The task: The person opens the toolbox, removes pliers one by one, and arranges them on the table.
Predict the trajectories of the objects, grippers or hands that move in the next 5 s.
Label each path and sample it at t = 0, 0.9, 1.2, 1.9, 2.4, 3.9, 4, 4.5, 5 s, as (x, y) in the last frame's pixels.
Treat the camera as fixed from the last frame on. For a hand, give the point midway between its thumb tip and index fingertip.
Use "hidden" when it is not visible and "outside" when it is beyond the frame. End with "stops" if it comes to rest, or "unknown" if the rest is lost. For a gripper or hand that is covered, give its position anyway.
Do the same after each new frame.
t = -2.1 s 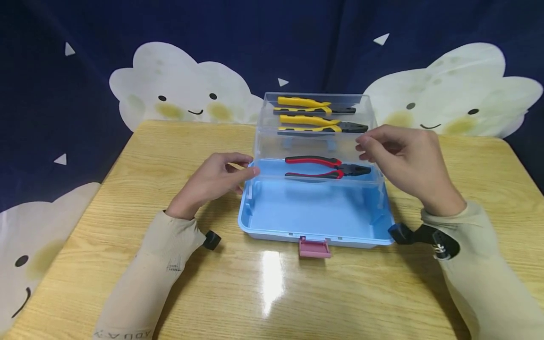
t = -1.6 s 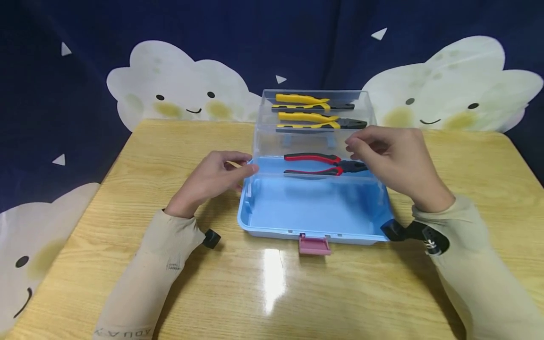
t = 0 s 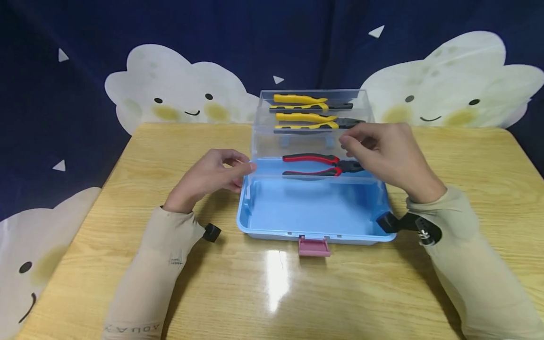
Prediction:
left hand: (255, 167) (254, 176) (253, 179) (253, 178) (255, 173) stops
right hand: (344, 140) (351, 143) (352, 143) (352, 142) (347, 138) (326, 159) stops

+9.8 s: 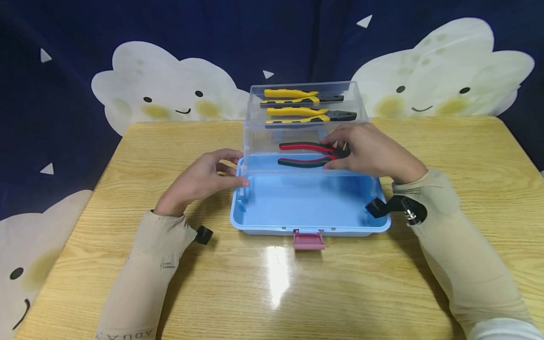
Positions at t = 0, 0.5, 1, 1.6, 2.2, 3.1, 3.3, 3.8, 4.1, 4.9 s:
red and black handled pliers: (323, 153) (322, 153) (322, 152) (323, 147) (320, 143) (312, 148) (310, 150) stops

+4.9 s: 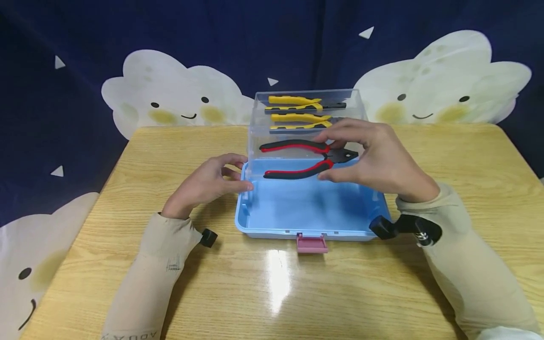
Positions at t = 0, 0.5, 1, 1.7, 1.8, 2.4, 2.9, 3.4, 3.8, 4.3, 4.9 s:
red and black handled pliers: (312, 158) (329, 154) (352, 151) (368, 154) (368, 155) (372, 160) (376, 158) (388, 149) (396, 144) (401, 142) (414, 138)
right hand: (319, 160) (335, 157) (356, 153) (371, 158) (372, 160) (374, 165) (380, 162) (392, 154) (398, 149) (402, 147) (415, 142)

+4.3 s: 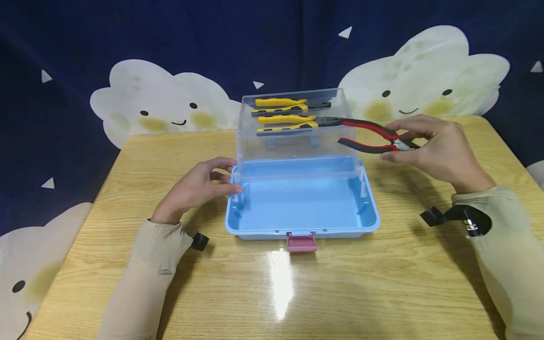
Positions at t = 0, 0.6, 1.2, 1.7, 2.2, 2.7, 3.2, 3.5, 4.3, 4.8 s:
red and black handled pliers: (385, 138) (398, 133) (408, 132) (407, 136) (403, 142) (402, 146) (401, 150) (400, 151) stops
right hand: (386, 143) (399, 137) (409, 136) (408, 141) (405, 146) (403, 151) (400, 154) stops

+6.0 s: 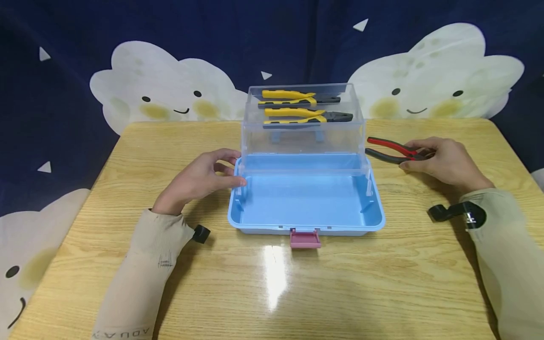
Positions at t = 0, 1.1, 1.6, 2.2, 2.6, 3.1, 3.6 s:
right hand: (404, 156) (404, 141) (397, 131) (386, 121) (379, 116) (366, 109) (351, 107)

